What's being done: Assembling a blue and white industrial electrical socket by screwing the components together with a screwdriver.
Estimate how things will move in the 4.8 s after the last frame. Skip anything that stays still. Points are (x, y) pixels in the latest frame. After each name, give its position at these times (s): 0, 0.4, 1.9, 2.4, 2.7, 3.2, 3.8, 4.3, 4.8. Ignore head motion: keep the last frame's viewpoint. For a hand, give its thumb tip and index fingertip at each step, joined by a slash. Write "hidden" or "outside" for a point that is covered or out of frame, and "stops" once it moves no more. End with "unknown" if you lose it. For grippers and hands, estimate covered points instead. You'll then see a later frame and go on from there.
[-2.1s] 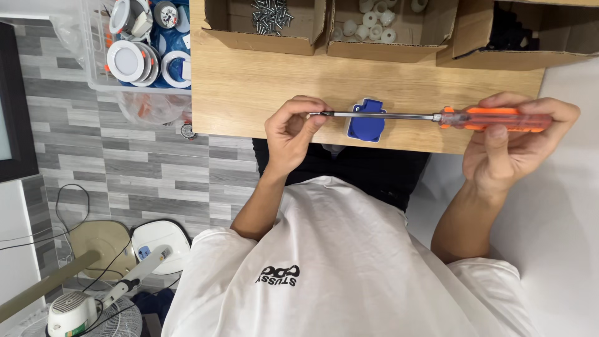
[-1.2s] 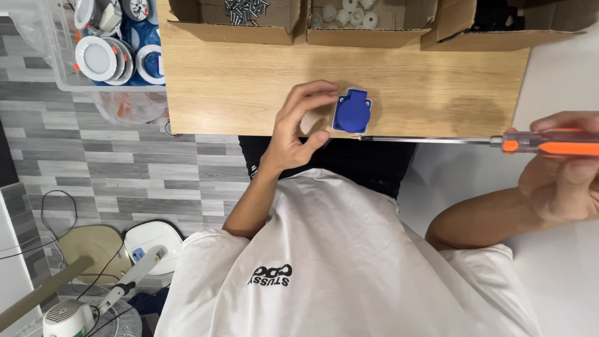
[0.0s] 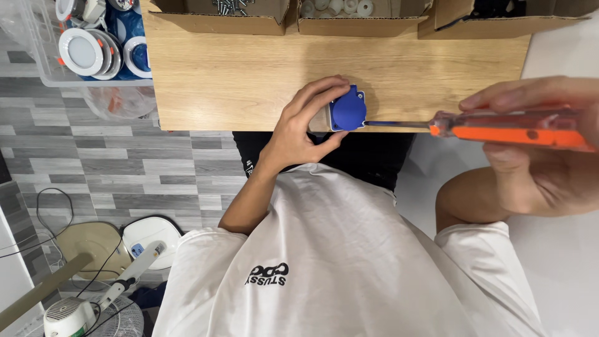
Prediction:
orange-handled screwdriver: (436, 124) (429, 132) (419, 132) (416, 137) (420, 133) (417, 136) (413, 137) (420, 133) (418, 138)
right hand: (494, 134)/(538, 96) (434, 126)/(488, 155) (437, 167)/(448, 108) (499, 154)/(434, 141) (443, 164)/(453, 123) (507, 147)/(440, 136) (519, 142)/(425, 130) (486, 138)/(485, 158) (472, 180)/(448, 135)

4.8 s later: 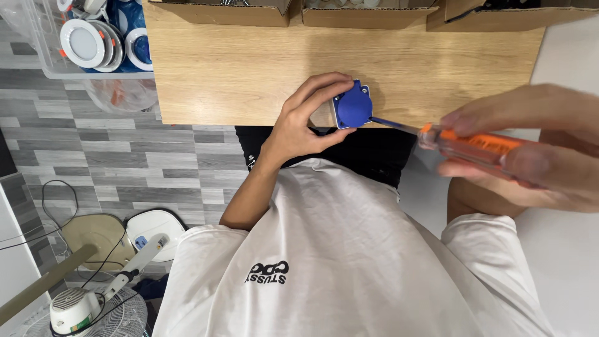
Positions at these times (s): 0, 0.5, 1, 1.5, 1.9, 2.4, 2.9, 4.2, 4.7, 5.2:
orange-handled screwdriver: (425, 135) (421, 125) (426, 125) (418, 131) (423, 126) (410, 132) (420, 128) (416, 111) outside outside
small metal screw: (371, 118) (371, 118) (374, 117) (373, 117) (383, 115) (378, 115) (387, 112) (368, 107) hidden hidden
right hand: (481, 180)/(457, 133) (460, 151)/(508, 122) (421, 142)/(484, 135) (492, 150)/(433, 140) (393, 157)/(497, 120) (470, 151)/(418, 137) (406, 158)/(452, 134) (421, 139)/(435, 104) outside outside

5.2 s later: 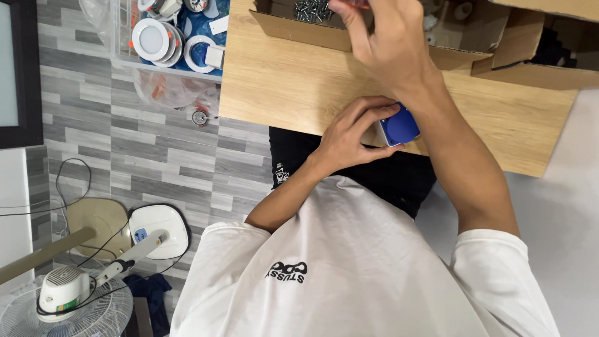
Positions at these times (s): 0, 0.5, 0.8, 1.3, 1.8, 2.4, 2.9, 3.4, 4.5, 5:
orange-handled screwdriver: (356, 4) (372, 4) (446, 47) (451, 149) (445, 180) (441, 173) (445, 179) (486, 198) (499, 150) (479, 144)
small metal screw: hidden hidden (331, 14) (342, 119) (338, 151) (342, 153) (354, 159) (367, 172) (428, 135) (426, 136)
left hand: (403, 142)/(395, 109) (405, 145)/(396, 110) (395, 156)/(384, 106) (351, 134)/(349, 113) (338, 153)/(341, 148) (340, 156)/(341, 150) (348, 159)/(350, 158) (371, 162)/(374, 145) (404, 162)/(408, 123) (400, 154)/(412, 123)
right hand: (336, 0)/(346, 2) (367, 1)/outside (505, 72)/(547, 58) (507, 173)/(527, 165) (496, 205)/(517, 196) (487, 192)/(503, 184) (487, 198)/(510, 192) (545, 220)/outside (567, 173)/(577, 139) (510, 157)/(528, 129)

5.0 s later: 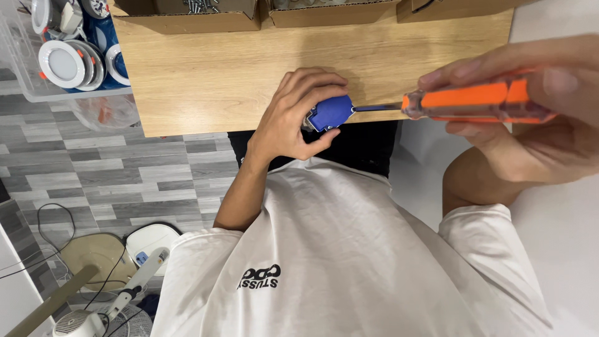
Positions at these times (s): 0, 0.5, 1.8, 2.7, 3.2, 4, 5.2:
orange-handled screwdriver: (410, 105) (410, 108) (409, 112) (402, 113) (399, 111) (402, 114) (397, 121)
right hand: (445, 113)/(457, 75) (458, 111)/(533, 59) (450, 124)/(535, 86) (409, 118)/(472, 128) (434, 112)/(470, 117) (413, 144)/(467, 116) (424, 133)/(455, 130)

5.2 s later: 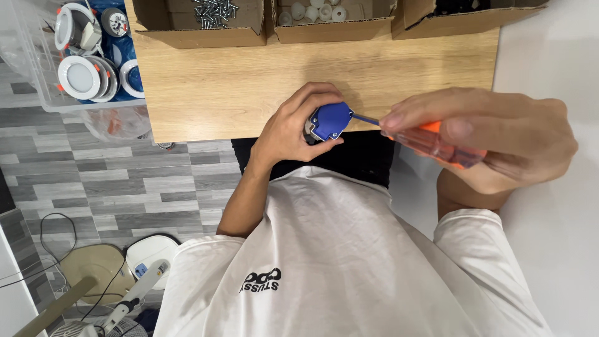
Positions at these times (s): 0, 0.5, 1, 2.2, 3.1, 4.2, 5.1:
orange-handled screwdriver: (388, 125) (390, 120) (390, 123) (387, 114) (384, 125) (468, 114) (397, 77)
blue and white socket: (328, 122) (329, 122) (330, 122) (330, 122) (330, 122) (331, 117) (329, 110)
left hand: (345, 140)/(341, 100) (347, 141)/(341, 100) (346, 141)/(341, 100) (347, 140)/(342, 100) (349, 140)/(342, 100) (349, 136)/(340, 95) (341, 128)/(331, 83)
right hand: (414, 137)/(439, 132) (380, 155)/(445, 105) (383, 144)/(436, 118) (382, 142)/(433, 90) (435, 138)/(413, 146) (490, 132)/(498, 66) (363, 77)/(366, 58)

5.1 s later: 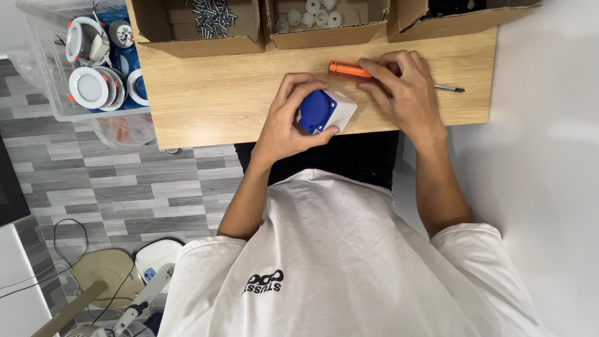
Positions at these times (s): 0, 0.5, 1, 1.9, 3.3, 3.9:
blue and white socket: (325, 112) (327, 114) (328, 107) (328, 114) (223, 104) (128, 89)
left hand: (338, 130)/(326, 86) (328, 132)/(324, 107) (331, 136)/(316, 74) (327, 145)/(315, 97) (239, 122)/(194, 86) (149, 88)/(115, 75)
right hand: (359, 79)/(361, 61) (357, 120)/(351, 69) (334, 134)/(341, 97) (341, 149)/(346, 79) (312, 116)/(310, 88) (307, 119)/(303, 104)

